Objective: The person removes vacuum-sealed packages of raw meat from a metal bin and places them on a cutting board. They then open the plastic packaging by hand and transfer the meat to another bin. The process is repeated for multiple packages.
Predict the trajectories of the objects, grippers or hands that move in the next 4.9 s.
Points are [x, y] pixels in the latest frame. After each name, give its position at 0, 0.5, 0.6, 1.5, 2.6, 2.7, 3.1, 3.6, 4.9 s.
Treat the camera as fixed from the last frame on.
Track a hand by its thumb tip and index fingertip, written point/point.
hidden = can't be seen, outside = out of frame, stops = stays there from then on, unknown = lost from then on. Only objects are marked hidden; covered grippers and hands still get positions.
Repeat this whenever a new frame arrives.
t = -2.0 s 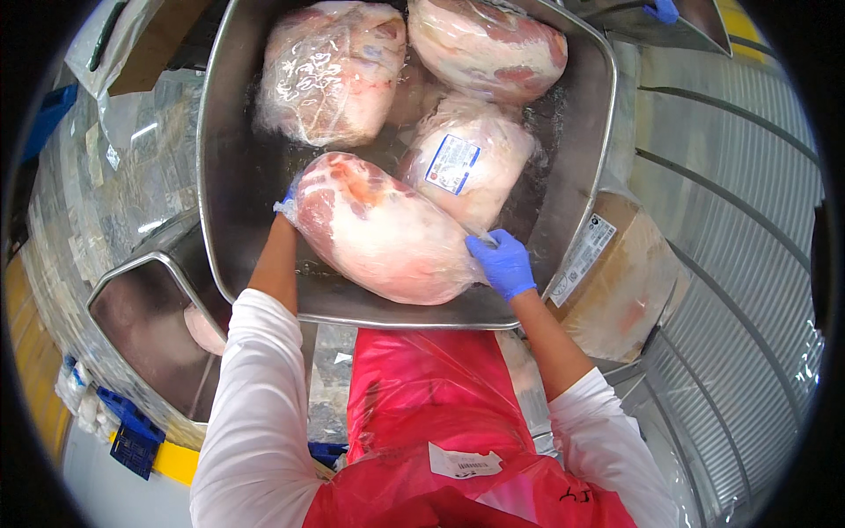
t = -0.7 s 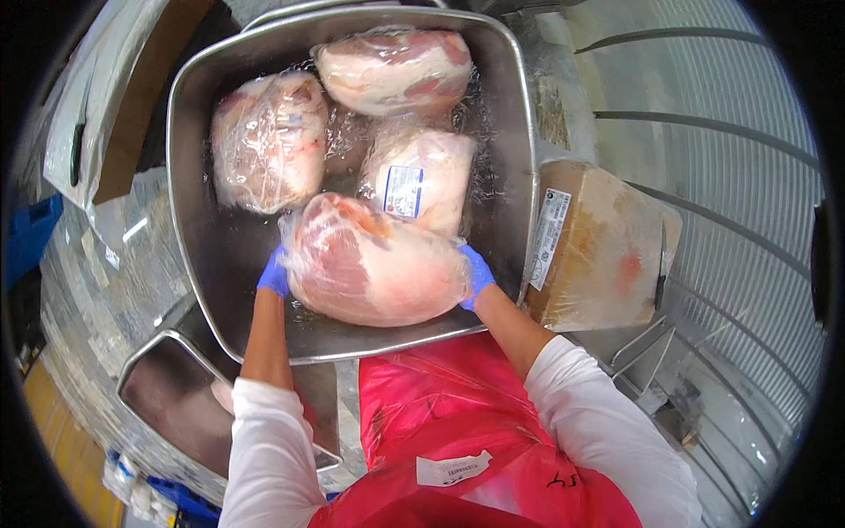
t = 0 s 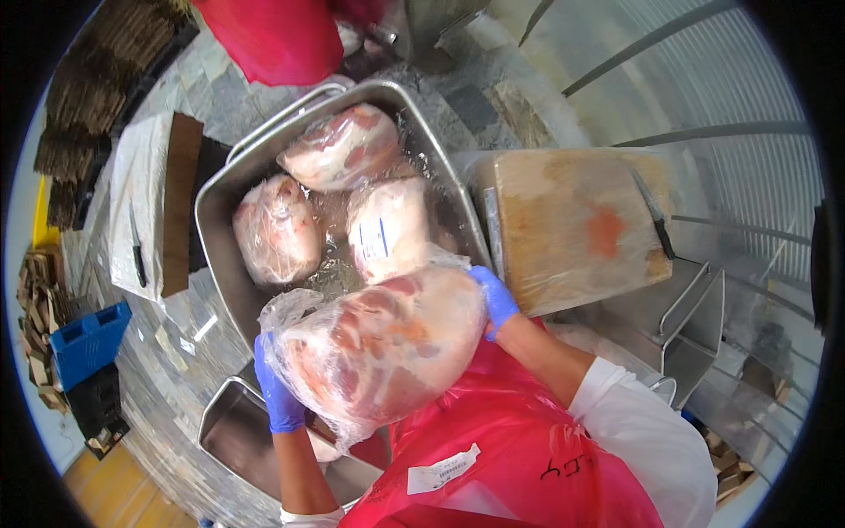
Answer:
large cut of raw meat: [380, 346] [578, 248] [597, 235] [602, 237] [613, 227] [623, 238] [625, 236] [630, 231] [597, 209]
clear plastic meat bag: [372, 346] [576, 247] [596, 236] [587, 247] [573, 254] [588, 263] [594, 263] [614, 246] [581, 221]
left hand: [293, 340]/[288, 328] [494, 215]/[483, 198] [531, 213]/[526, 193] [458, 261]/[463, 251] [423, 306]/[427, 305] [434, 308]/[437, 306] [442, 329]/[445, 328] [521, 318]/[502, 285] [492, 269]/[438, 253]
right hand: [469, 269]/[449, 272] [649, 236]/[645, 230] [655, 243]/[651, 238] [653, 218]/[662, 196] [616, 289]/[619, 286] [634, 291]/[632, 290] [627, 288]/[623, 290] [611, 291]/[603, 295] [650, 218]/[639, 217]

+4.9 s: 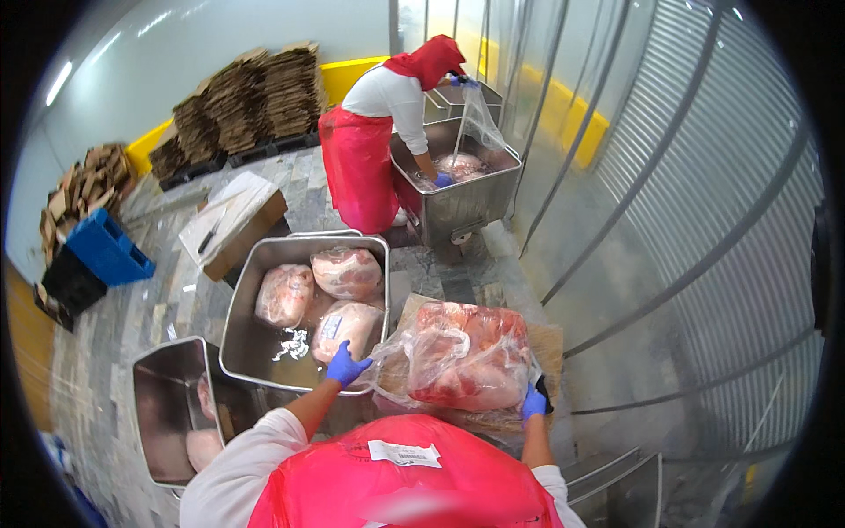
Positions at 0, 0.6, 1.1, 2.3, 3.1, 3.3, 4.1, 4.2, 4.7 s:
large cut of raw meat: [467, 356] [483, 361] [463, 360] [462, 367] [459, 371] [455, 372] [441, 379] [441, 375] [466, 349]
clear plastic meat bag: [452, 362] [470, 373] [450, 371] [452, 371] [447, 374] [446, 374] [439, 383] [438, 380] [460, 358]
left hand: [370, 362]/[345, 341] [397, 375]/[393, 376] [397, 358]/[386, 350] [392, 402]/[388, 405] [382, 369]/[385, 372] [381, 360]/[388, 365] [381, 348]/[376, 355] [379, 340]/[372, 348] [412, 310]/[402, 323]
right hand: [530, 380]/[524, 383] [534, 416]/[535, 417] [494, 430]/[495, 424] [502, 426]/[504, 423] [488, 432]/[490, 425] [490, 428]/[491, 421] [489, 437]/[488, 439] [490, 432]/[490, 434] [515, 362]/[528, 347]

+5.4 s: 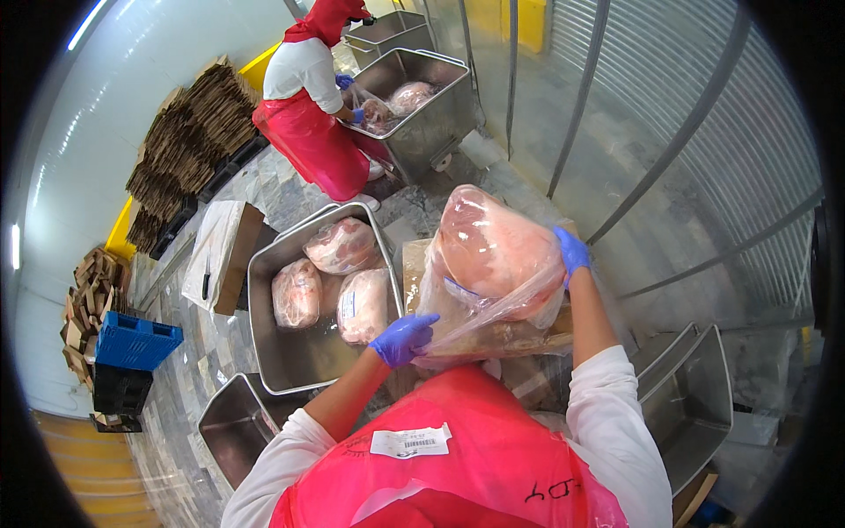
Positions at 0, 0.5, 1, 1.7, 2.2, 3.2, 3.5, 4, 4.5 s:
large cut of raw meat: [496, 251] [494, 287] [485, 288] [480, 297] [467, 297] [482, 291] [483, 292] [487, 290] [481, 294]
clear plastic meat bag: [486, 277] [484, 299] [472, 300] [463, 315] [461, 310] [478, 302] [478, 300] [481, 299] [472, 304]
left hand: [435, 316]/[422, 327] [423, 317]/[414, 321] [403, 318]/[396, 325] [394, 347]/[393, 353] [436, 364]/[444, 341] [440, 307]/[444, 307] [435, 311]/[444, 315] [436, 309]/[438, 311] [416, 306]/[424, 314]
right hand: [557, 227]/[550, 231] [551, 309]/[545, 310] [543, 336]/[553, 317] [501, 390]/[506, 391] [419, 353]/[420, 349] [505, 328]/[528, 272] [503, 327]/[526, 273] [505, 328]/[527, 271] [505, 331]/[536, 274]

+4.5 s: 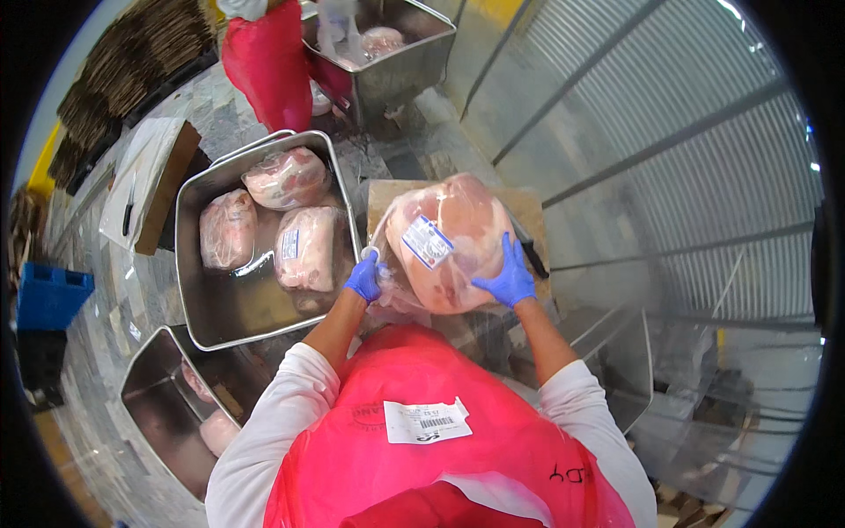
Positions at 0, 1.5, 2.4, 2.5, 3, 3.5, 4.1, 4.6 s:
large cut of raw meat: [450, 244] [445, 245] [479, 218] [476, 216] [463, 218] [471, 225] [477, 230] [446, 236]
clear plastic meat bag: [440, 253] [440, 248] [471, 241] [467, 240] [446, 237] [452, 254] [405, 262] [348, 258]
left hand: [373, 250]/[380, 259] [387, 255]/[400, 254] [451, 205]/[453, 220] [448, 206]/[450, 220] [449, 213]/[455, 224] [432, 232]/[433, 242] [265, 295]/[274, 299] [197, 299]/[208, 306]
right hand: [476, 283]/[511, 234] [492, 266]/[502, 248] [489, 249]/[512, 208] [487, 248]/[510, 206] [472, 267]/[498, 224] [490, 245]/[515, 209] [520, 245]/[531, 232] [449, 240]/[457, 229]

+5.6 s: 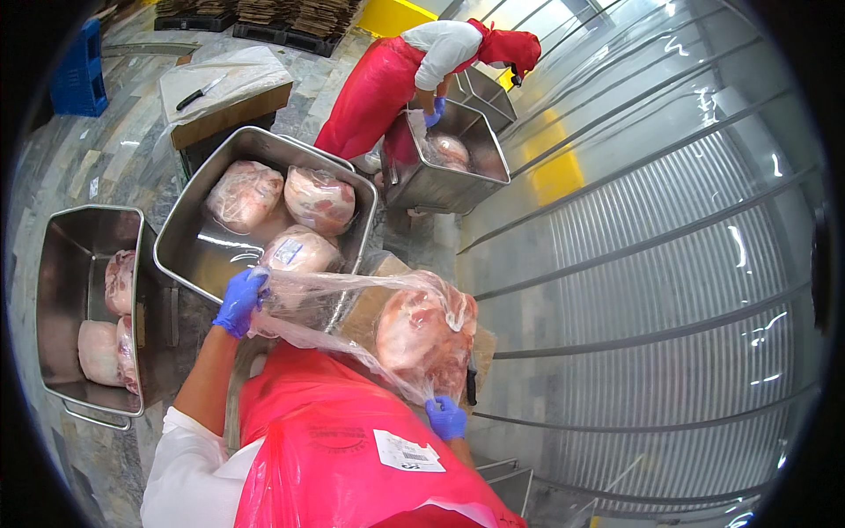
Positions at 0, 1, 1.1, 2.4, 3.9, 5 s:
large cut of raw meat: [426, 338] [430, 342] [430, 343] [420, 341] [407, 336] [446, 346]
clear plastic meat bag: [370, 323] [412, 346] [412, 346] [402, 345] [400, 340] [392, 337]
left hand: [263, 271]/[268, 276] [420, 318]/[431, 291] [424, 320]/[439, 293] [357, 334]/[352, 327] [363, 312]/[366, 320] [375, 301]/[362, 268]
right hand: [428, 402]/[436, 401] [440, 426]/[446, 422] [440, 426]/[446, 422] [409, 424]/[426, 412] [438, 371]/[427, 368] [454, 370]/[487, 366]

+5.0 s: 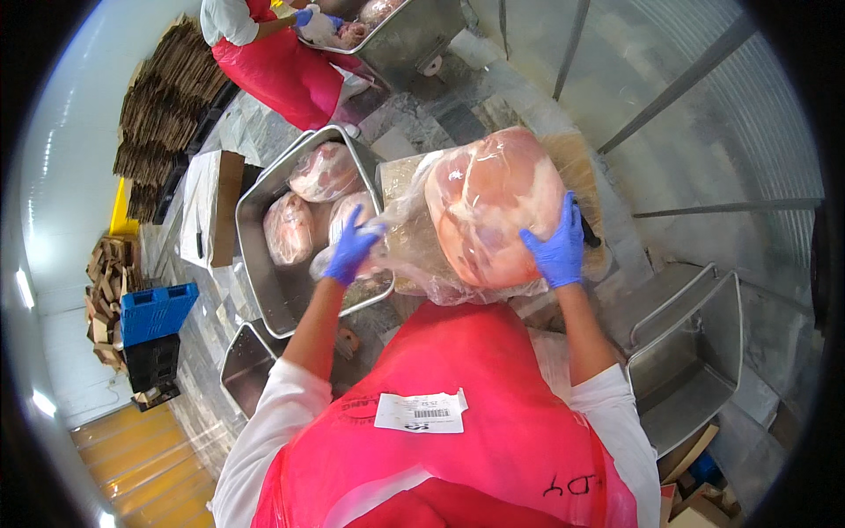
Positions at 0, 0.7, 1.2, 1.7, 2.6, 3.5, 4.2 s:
large cut of raw meat: [495, 209] [499, 211] [499, 209] [496, 209] [451, 236] [489, 190] [474, 202]
clear plastic meat bag: [442, 238] [461, 232] [454, 243] [450, 247] [433, 254] [373, 262] [313, 279]
left hand: [383, 231]/[362, 208] [438, 197]/[433, 183] [428, 217]/[430, 213] [438, 230]/[445, 226] [384, 259]/[386, 269] [269, 303]/[275, 306] [237, 300]/[245, 304]
right hand: [526, 230]/[571, 194] [539, 230]/[580, 192] [542, 228]/[576, 187] [541, 229]/[574, 189] [516, 243]/[525, 234] [554, 185]/[559, 171] [364, 285]/[359, 236]

